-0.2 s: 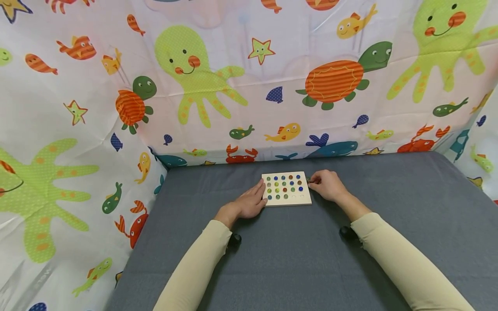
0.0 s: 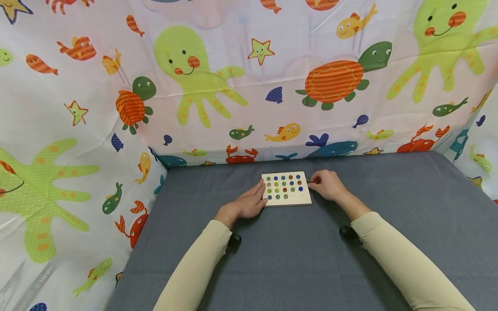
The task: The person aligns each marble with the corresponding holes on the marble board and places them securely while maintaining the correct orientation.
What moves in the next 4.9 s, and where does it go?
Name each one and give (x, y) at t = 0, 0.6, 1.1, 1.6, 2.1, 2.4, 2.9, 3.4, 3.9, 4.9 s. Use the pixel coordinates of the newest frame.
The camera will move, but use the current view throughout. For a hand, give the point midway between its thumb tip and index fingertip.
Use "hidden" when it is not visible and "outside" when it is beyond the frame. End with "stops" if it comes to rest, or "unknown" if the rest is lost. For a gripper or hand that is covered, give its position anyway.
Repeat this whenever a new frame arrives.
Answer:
red glass marble: (310, 181) (311, 183) (311, 184) (310, 184) (304, 188) (299, 191) (295, 194) stops
right hand: (311, 183) (311, 185) (312, 185) (311, 186) (305, 190) (300, 192) (296, 196) (295, 197) (295, 198) (308, 189)

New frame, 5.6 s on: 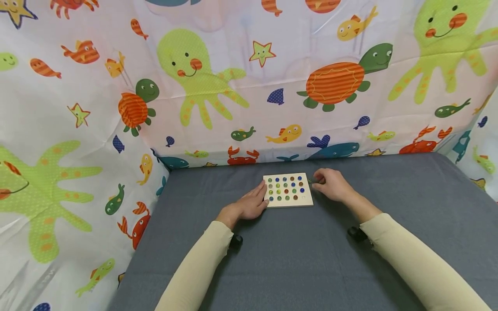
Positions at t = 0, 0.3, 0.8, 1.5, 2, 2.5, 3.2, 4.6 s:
green glass marble: (310, 181) (310, 181) (310, 181) (311, 181) (311, 182) (313, 187) (306, 193) (304, 198)
right hand: (314, 181) (311, 180) (311, 180) (312, 183) (312, 184) (312, 187) (308, 195) (312, 194)

